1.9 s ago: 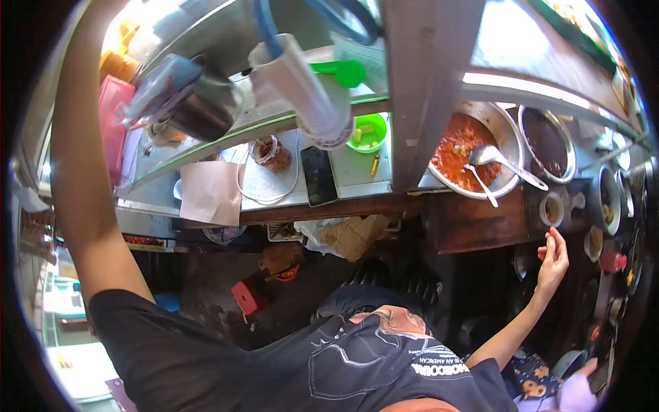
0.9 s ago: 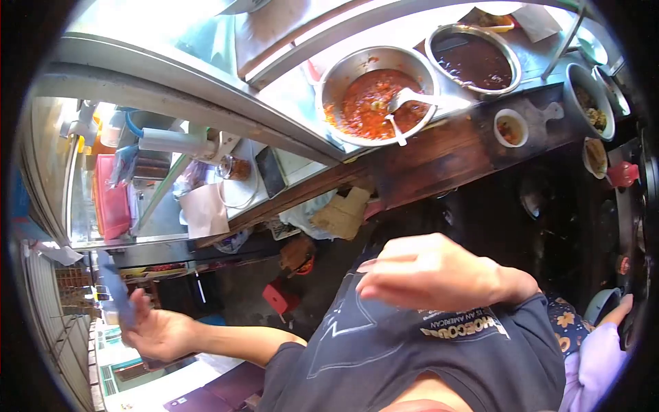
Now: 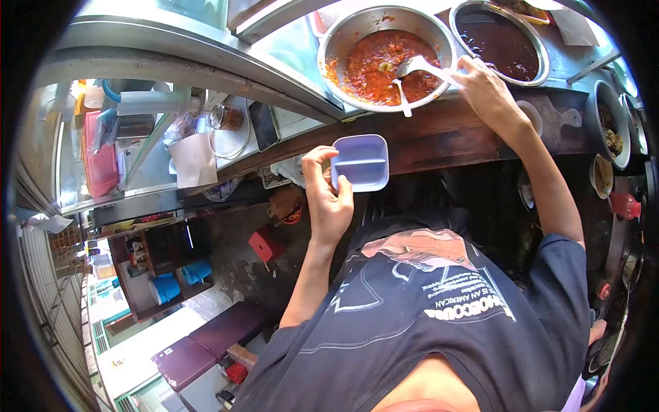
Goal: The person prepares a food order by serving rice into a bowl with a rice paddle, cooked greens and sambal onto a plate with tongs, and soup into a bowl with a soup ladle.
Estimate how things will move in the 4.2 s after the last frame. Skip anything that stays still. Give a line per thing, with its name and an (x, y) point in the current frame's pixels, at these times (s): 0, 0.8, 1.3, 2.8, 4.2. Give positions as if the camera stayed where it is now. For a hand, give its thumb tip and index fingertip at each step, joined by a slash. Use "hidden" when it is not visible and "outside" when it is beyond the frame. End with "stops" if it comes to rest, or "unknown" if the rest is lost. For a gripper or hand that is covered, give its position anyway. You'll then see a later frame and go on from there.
blue two-compartment sauce dish: (360, 163) (374, 158) (365, 145) (347, 143) (348, 137)
large metal serving spoon: (424, 66) (401, 21) (397, 24) (378, 30) (363, 33)
small metal spoon: (403, 97) (403, 97) (403, 97) (403, 97) (387, 64)
left hand: (342, 179)/(335, 155) (357, 169)/(346, 137) (351, 158)/(338, 129) (332, 153)/(323, 130) (335, 151)/(325, 127)
right hand: (468, 83)/(456, 73) (411, 3)/outside (418, 19)/(407, 8) outside (384, 58)/(383, 54)

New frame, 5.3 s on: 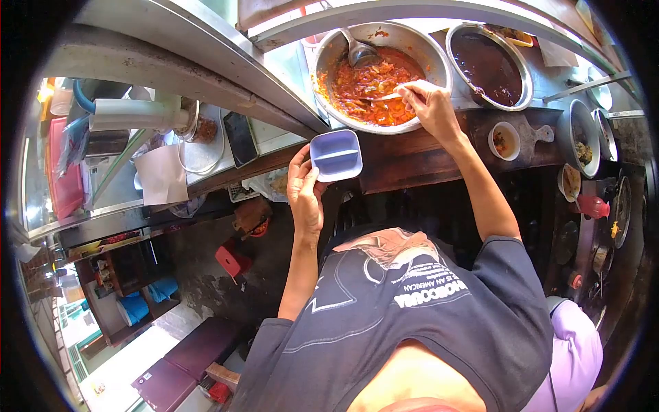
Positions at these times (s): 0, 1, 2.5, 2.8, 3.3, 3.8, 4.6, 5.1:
blue two-compartment sauce dish: (336, 156) (335, 151) (377, 128) (378, 119) (422, 87) (437, 64) (468, 59) (448, 55)
small metal spoon: (381, 98) (390, 105) (421, 105) (494, 53) (488, 68) (491, 68) (498, 76) (502, 69)
left hand: (315, 167)/(311, 146) (315, 163)/(310, 143) (356, 142)/(349, 120) (359, 133)/(350, 111) (401, 95)/(395, 73) (418, 69)/(413, 51) (450, 61)/(448, 46) (431, 59)/(428, 45)
right hand: (406, 90)/(404, 87) (420, 93)/(413, 95) (474, 113)/(466, 105) (524, 69)/(520, 63) (516, 70)/(508, 68) (527, 77)/(519, 76) (544, 93)/(534, 87) (542, 86)/(536, 80)

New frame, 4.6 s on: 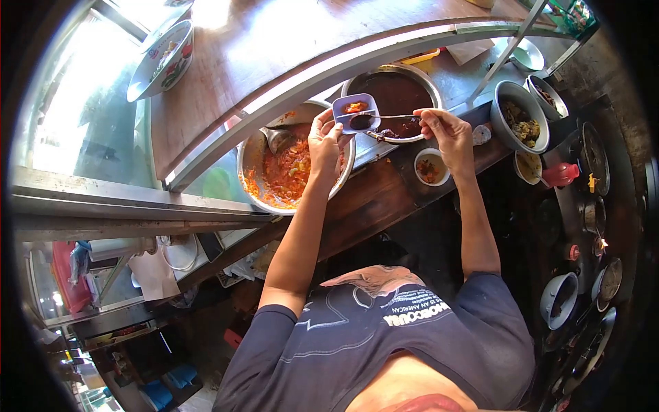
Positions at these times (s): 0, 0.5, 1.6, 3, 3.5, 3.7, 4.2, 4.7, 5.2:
blue two-compartment sauce dish: (356, 113) (338, 119) (341, 123) (371, 211) (351, 214) (350, 214) (349, 216) (354, 220) (378, 255)
small metal spoon: (387, 116) (392, 104) (403, 115) (401, 138) (401, 138) (401, 138) (401, 138) (401, 138) hidden
small white soup bowl with vegetables: (431, 167) (431, 167) (431, 167) (425, 195) (394, 195) (394, 194) (417, 212) (411, 296) (404, 347)
left hand: (339, 124)/(335, 110) (322, 131)/(318, 118) (325, 137)/(320, 122) (356, 222)/(350, 208) (339, 222)/(331, 211) (337, 223)/(332, 212) (334, 223)/(331, 215) (339, 229)/(337, 217) (362, 264)/(364, 252)
right hand: (428, 113)/(419, 111) (428, 104)/(422, 101) (429, 124)/(428, 117) (442, 199)/(440, 194) (411, 196)/(411, 189) (411, 196)/(411, 189) (434, 221)/(435, 212) (421, 303)/(424, 301) (409, 354)/(413, 351)

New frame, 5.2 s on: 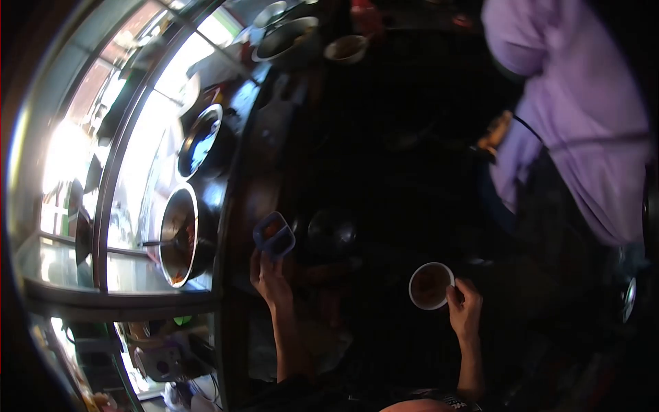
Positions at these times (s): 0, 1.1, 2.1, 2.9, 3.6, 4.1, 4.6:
blue two-compartment sauce dish: (274, 235) (473, 251) (467, 390) hidden hidden hidden hidden
small white soup bowl with vegetables: (431, 286) (528, 380) outside hidden hidden hidden hidden
left hand: (265, 254)/(263, 244) (454, 251)/(451, 242) (445, 379)/(451, 369) unknown
right hand: (450, 286)/(454, 280) (537, 391)/(545, 383) outside unknown

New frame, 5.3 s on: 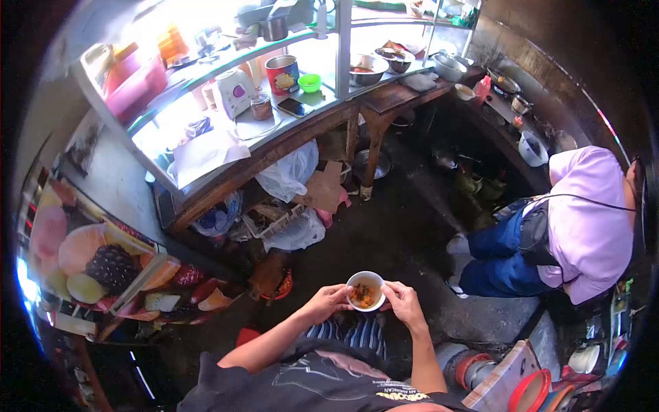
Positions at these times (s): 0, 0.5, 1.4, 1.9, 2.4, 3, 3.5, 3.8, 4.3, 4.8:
small white soup bowl with vegetables: (366, 291) (374, 288) (383, 256) (408, 226) (423, 143) (451, 106) (454, 76) (450, 69) (459, 60) (457, 59)
left hand: (349, 285)/(358, 291) (364, 285)/(366, 286) (374, 253)/(373, 254) (399, 221)/(400, 225) (415, 137)/(416, 143) (444, 102)/(445, 107) (447, 72)/(449, 77) (444, 66)/(445, 70) (452, 57)/(454, 61) (453, 53)/(453, 58)
right hand: (385, 287)/(384, 281) (364, 331)/(372, 327) (375, 312)/(379, 306) (406, 284)/(407, 284) (419, 214)/(422, 217) (447, 174)/(445, 178) (456, 111)/(455, 114) (471, 65)/(467, 67) (486, 40)/(481, 39) (496, 53)/(492, 50)

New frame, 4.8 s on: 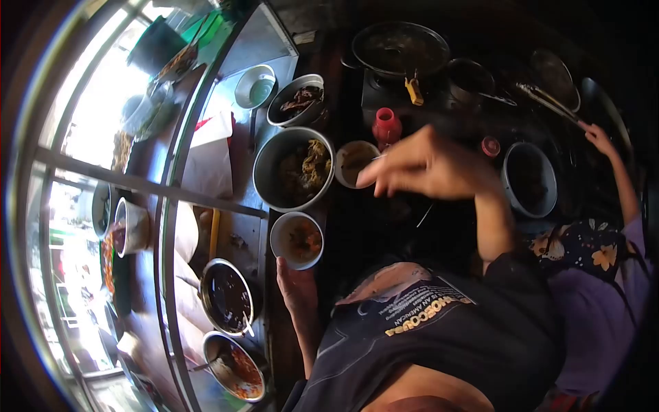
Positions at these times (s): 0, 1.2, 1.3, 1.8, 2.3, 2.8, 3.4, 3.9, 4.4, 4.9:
small white soup bowl with vegetables: (297, 241) (333, 134) (334, 125) (348, 108) (349, 98) (366, 69) (370, 53) (380, 51) (377, 45) (366, 49)
soup ladle with yellow handle: (412, 85) (436, 53) (435, 53) (437, 52) (436, 45) (446, 45) (452, 41) (448, 28) (433, 38) (433, 51)
left hand: (278, 261)/(288, 242) (309, 147)/(320, 140) (309, 138)/(321, 131) (324, 118)/(335, 114) (327, 107)/(338, 106) (350, 76)/(357, 79) (359, 54)/(363, 63) (372, 49)/(373, 59) (367, 44)/(372, 54) (358, 49)/(359, 57)
right hand: (397, 188)/(370, 175) (441, 51)/(443, 46) (441, 50)/(444, 46) (451, 45)/(454, 43) (445, 45)/(446, 38) (461, 37)/(463, 35) (466, 35)/(469, 31) (467, 26)/(469, 19) (450, 53)/(447, 37) (444, 61)/(441, 48)

